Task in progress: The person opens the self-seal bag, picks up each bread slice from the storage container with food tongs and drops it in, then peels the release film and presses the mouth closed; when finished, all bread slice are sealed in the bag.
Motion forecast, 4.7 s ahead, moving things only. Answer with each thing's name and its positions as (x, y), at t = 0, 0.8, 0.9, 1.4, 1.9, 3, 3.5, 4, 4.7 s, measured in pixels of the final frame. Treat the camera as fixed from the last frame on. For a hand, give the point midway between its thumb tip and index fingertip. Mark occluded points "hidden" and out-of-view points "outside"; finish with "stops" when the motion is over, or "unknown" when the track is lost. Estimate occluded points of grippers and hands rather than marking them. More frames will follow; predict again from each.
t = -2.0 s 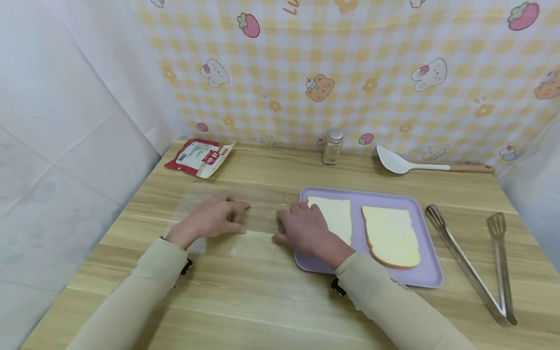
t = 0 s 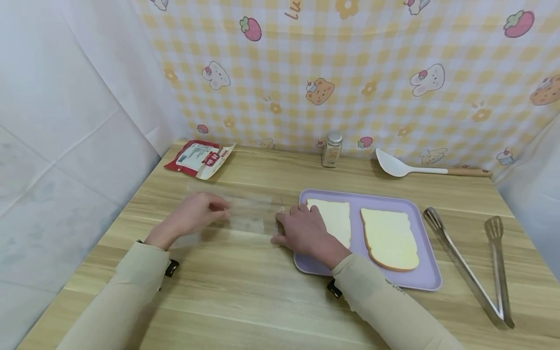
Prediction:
left hand: (225, 214) (214, 210) (213, 210) (208, 206) (206, 205) (208, 207) stops
right hand: (273, 235) (273, 235) (273, 235) (272, 233) (272, 234) (272, 236) (272, 235) (273, 233) (352, 212)

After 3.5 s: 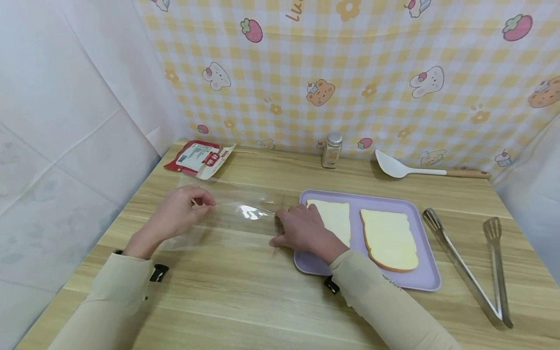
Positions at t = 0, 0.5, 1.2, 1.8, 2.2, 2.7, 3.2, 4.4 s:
metal food tongs: (481, 266) (481, 266) (481, 266) (481, 266) (479, 267) (480, 268) (488, 267) (365, 269)
right hand: (272, 236) (273, 234) (352, 213) (492, 250) (492, 262) (485, 266) (488, 274) (370, 279)

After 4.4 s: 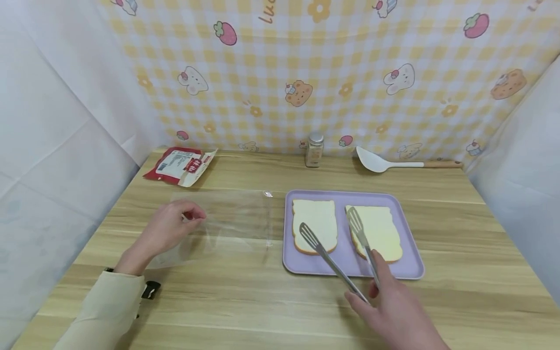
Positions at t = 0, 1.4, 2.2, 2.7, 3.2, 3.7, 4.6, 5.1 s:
metal food tongs: (352, 264) (339, 263) (337, 256) (339, 252) (343, 247) (334, 247) (330, 241) (327, 240)
white bread slice: (315, 226) (315, 226) (318, 225) (320, 219) (315, 217) (298, 222) (287, 223) (284, 225)
right hand: (358, 273) (346, 269) (342, 262) (345, 260) (351, 261) (347, 256) (339, 250) (337, 251)

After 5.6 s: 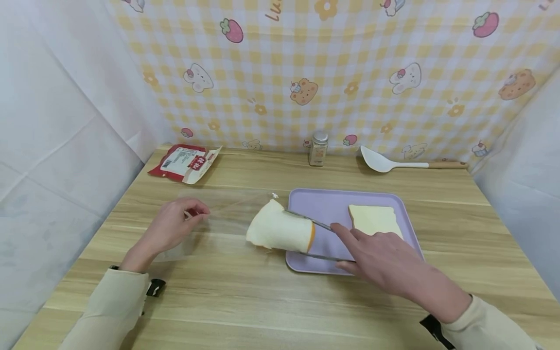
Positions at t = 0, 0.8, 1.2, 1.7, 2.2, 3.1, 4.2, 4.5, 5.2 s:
metal food tongs: (326, 241) (323, 238) (322, 236) (318, 236) (309, 239) (301, 241) (275, 237) (270, 236) (260, 234)
white bread slice: (281, 228) (278, 229) (276, 227) (272, 228) (262, 233) (255, 235) (228, 232) (223, 232) (216, 231)
left hand: (203, 216) (201, 216) (201, 217) (203, 219) (205, 218) (207, 218) (210, 224) stops
right hand: (333, 251) (329, 245) (327, 242) (323, 241) (315, 245) (305, 245) (278, 241) (273, 240) (264, 239)

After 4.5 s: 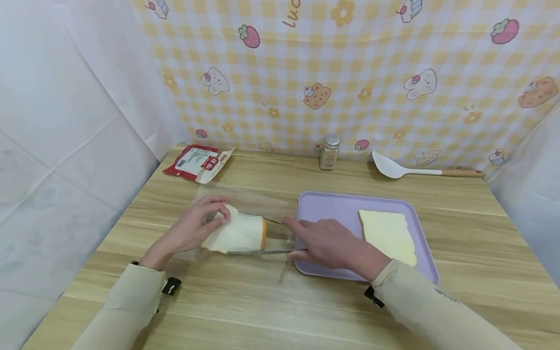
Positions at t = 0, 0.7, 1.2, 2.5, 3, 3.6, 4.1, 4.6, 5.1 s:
metal food tongs: (279, 237) (270, 235) (264, 235) (260, 228) (264, 226) (291, 226) (324, 229) (393, 237) (422, 274)
white bread slice: (234, 231) (227, 230) (222, 230) (221, 225) (227, 223) stops
left hand: (222, 223) (222, 223) (223, 225) (222, 219) (220, 216) (220, 211) stops
right hand: (282, 241) (274, 240) (268, 239) (260, 229) (264, 227) (293, 228) (328, 232) (398, 244) (432, 286)

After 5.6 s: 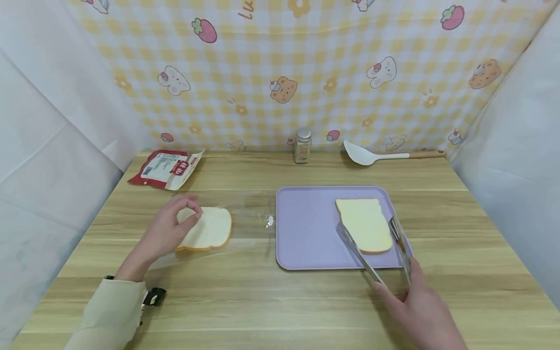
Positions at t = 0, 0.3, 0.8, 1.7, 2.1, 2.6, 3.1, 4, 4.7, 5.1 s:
metal food tongs: (386, 262) (379, 256) (379, 254) (380, 255) (381, 253) (383, 253) (385, 262) (386, 259) (379, 252) (361, 249)
pale yellow bread slice: (364, 226) (364, 226) (364, 225) (363, 223) (362, 223) (363, 223) (364, 225) (362, 215) (350, 211) (324, 212)
right hand: (392, 269) (386, 263) (386, 260) (385, 262) (387, 260) (390, 258) (393, 271) (390, 268) (385, 264) (370, 261)

